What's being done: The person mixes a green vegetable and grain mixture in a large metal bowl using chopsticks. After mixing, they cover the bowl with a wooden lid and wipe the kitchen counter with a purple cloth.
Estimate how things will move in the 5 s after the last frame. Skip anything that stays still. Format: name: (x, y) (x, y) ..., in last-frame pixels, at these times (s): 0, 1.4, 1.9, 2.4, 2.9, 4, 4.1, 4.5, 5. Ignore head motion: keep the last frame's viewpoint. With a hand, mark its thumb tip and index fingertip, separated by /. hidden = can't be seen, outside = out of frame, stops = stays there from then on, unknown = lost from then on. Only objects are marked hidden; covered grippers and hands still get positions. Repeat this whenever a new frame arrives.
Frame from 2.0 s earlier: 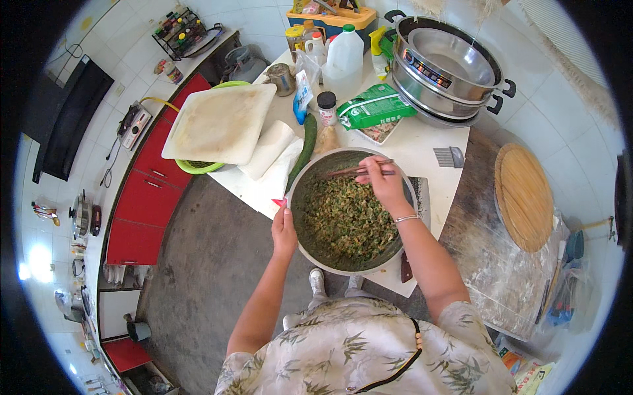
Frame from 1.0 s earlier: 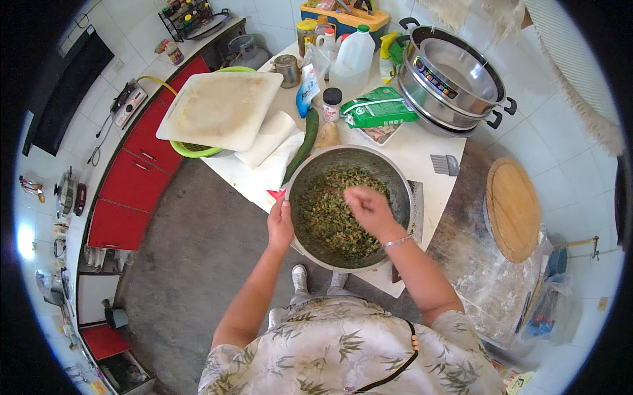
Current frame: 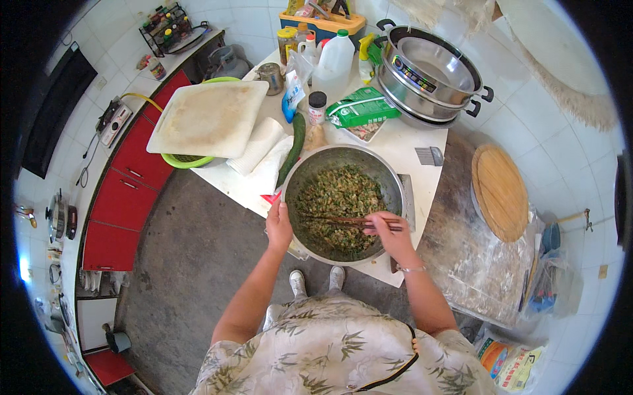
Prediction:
pair of dark brown chopsticks: (356, 221) (411, 194) (389, 220) (370, 196) (381, 195) (383, 190) (383, 179) (353, 193) (346, 227)
left hand: (283, 204)/(280, 196) (281, 204)/(281, 197) (288, 202)/(287, 193) (291, 201)/(294, 192) (289, 201)/(291, 193) (284, 204)/(280, 195) stops
right hand: (372, 219)/(366, 219) (416, 188)/(411, 194) (388, 219)/(389, 220) (368, 193)/(372, 197) (374, 184)/(378, 196) (385, 184)/(380, 184) (386, 178)/(381, 177) (360, 196)/(357, 190) (349, 239)/(346, 229)

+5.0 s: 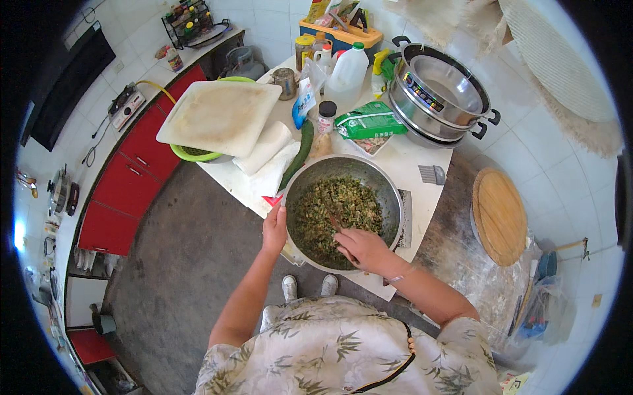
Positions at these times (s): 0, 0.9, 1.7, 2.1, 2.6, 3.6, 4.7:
pair of dark brown chopsticks: (341, 235) (358, 219) (379, 231) (380, 223) (395, 200) (371, 230) (396, 221)
right hand: (343, 247)/(341, 237) (376, 212)/(367, 214) (389, 218)/(383, 223) (391, 210)/(382, 212) (404, 196)/(396, 195) (366, 248)/(367, 240) (409, 211)/(401, 215)

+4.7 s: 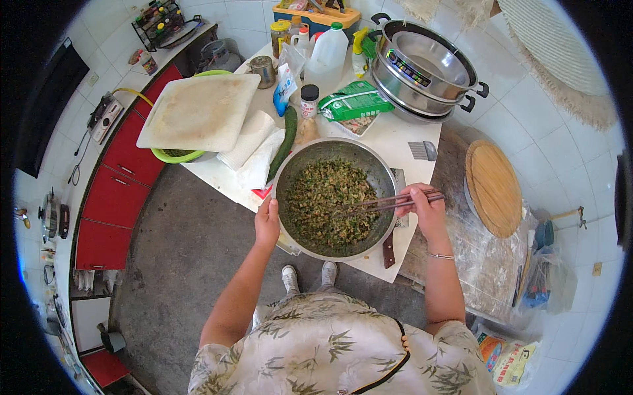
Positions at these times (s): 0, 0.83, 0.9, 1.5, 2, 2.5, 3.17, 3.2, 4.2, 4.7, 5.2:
pair of dark brown chopsticks: (394, 201) (378, 183) (382, 182) (397, 191) (371, 187) (406, 201) (409, 213) (411, 208) (415, 214) (406, 228) (375, 222)
right hand: (406, 190)/(397, 194) (382, 180)/(380, 178) (386, 182)/(384, 180) (398, 196)/(396, 191) (377, 189)/(374, 185) (409, 208)/(407, 205) (414, 214)/(411, 214) (417, 210)/(413, 211) (415, 208)/(413, 212) (408, 227)/(405, 228) (374, 216)/(367, 221)

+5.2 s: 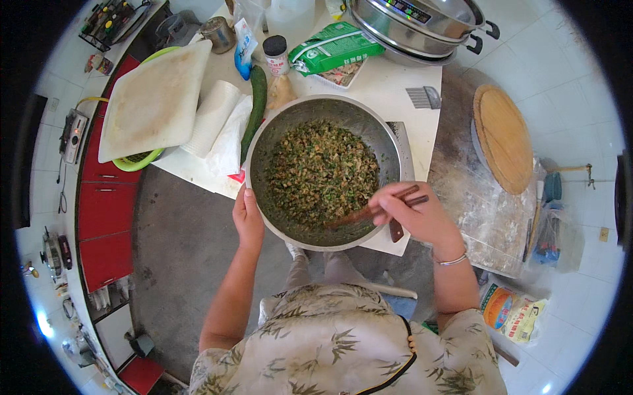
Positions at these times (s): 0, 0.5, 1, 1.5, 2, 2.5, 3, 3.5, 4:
pair of dark brown chopsticks: (378, 206) (341, 189) (331, 199) (314, 175) (312, 171) (318, 160) (347, 126) (361, 151) (355, 211)
right hand: (376, 200)/(367, 205) (336, 194)/(333, 199) (331, 189)/(327, 196) (313, 172)/(309, 173) (318, 169)/(312, 168) (323, 156)/(318, 153) (355, 119)/(347, 124) (391, 141)/(380, 143) (361, 220)/(357, 207)

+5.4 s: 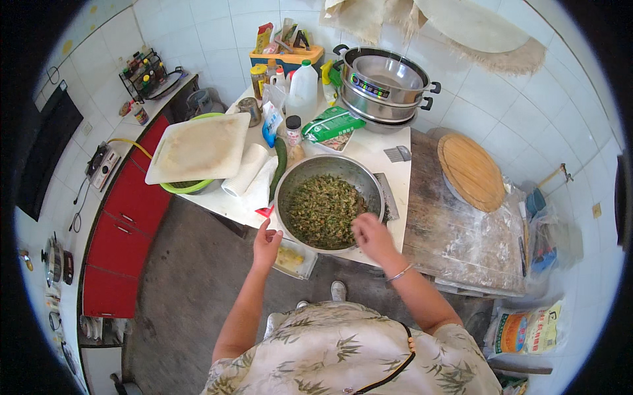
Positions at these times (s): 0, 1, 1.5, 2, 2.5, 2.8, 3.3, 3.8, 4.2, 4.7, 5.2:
pair of dark brown chopsticks: (357, 219) (360, 202) (372, 175) (364, 193) (368, 198) (357, 209) (371, 214) stops
left hand: (280, 232)/(269, 220) (284, 240)/(273, 231) (284, 240)/(274, 233) (284, 239)/(276, 234) (278, 242)/(274, 237) (282, 238)/(277, 233) (285, 240)/(274, 231) (355, 221)/(354, 197) (436, 186)/(429, 181) (444, 178)/(443, 183) (443, 166)/(441, 168)
right hand: (361, 232)/(359, 226) (359, 211)/(356, 202) (393, 175)/(383, 174) (381, 193)/(376, 193) (388, 208)/(386, 208) (377, 219)/(378, 219) (397, 214)/(400, 203) (415, 226)/(419, 204) (490, 205)/(486, 204) (491, 207)/(486, 208) (495, 198)/(492, 199)

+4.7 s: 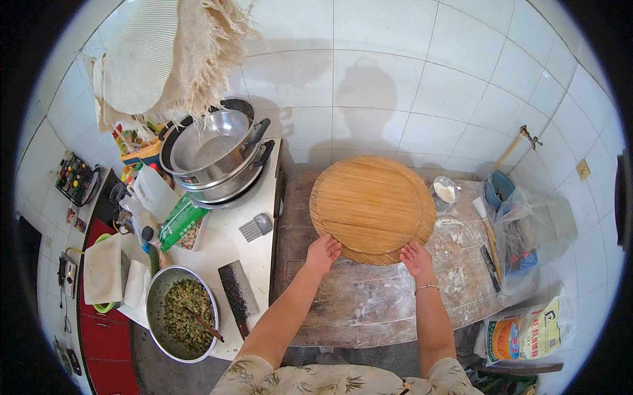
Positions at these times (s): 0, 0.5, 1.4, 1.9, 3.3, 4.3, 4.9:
pair of dark brown chopsticks: (204, 325) (204, 325) (204, 325) (204, 325) (219, 334) stops
round wooden lid: (372, 206) (372, 203) (293, 238) (165, 308) (173, 308) stops
left hand: (328, 234)/(332, 236) (324, 218)/(324, 219) (257, 277)/(257, 274) (163, 348)/(164, 348) (170, 349)/(176, 351) (166, 346)/(173, 344) (160, 365)/(167, 368)
right hand: (416, 241)/(411, 243) (422, 228)/(417, 228) (380, 254)/(375, 254) (218, 283)/(217, 278) (228, 326)/(243, 331) (259, 313)/(263, 320) (258, 324)/(264, 329)

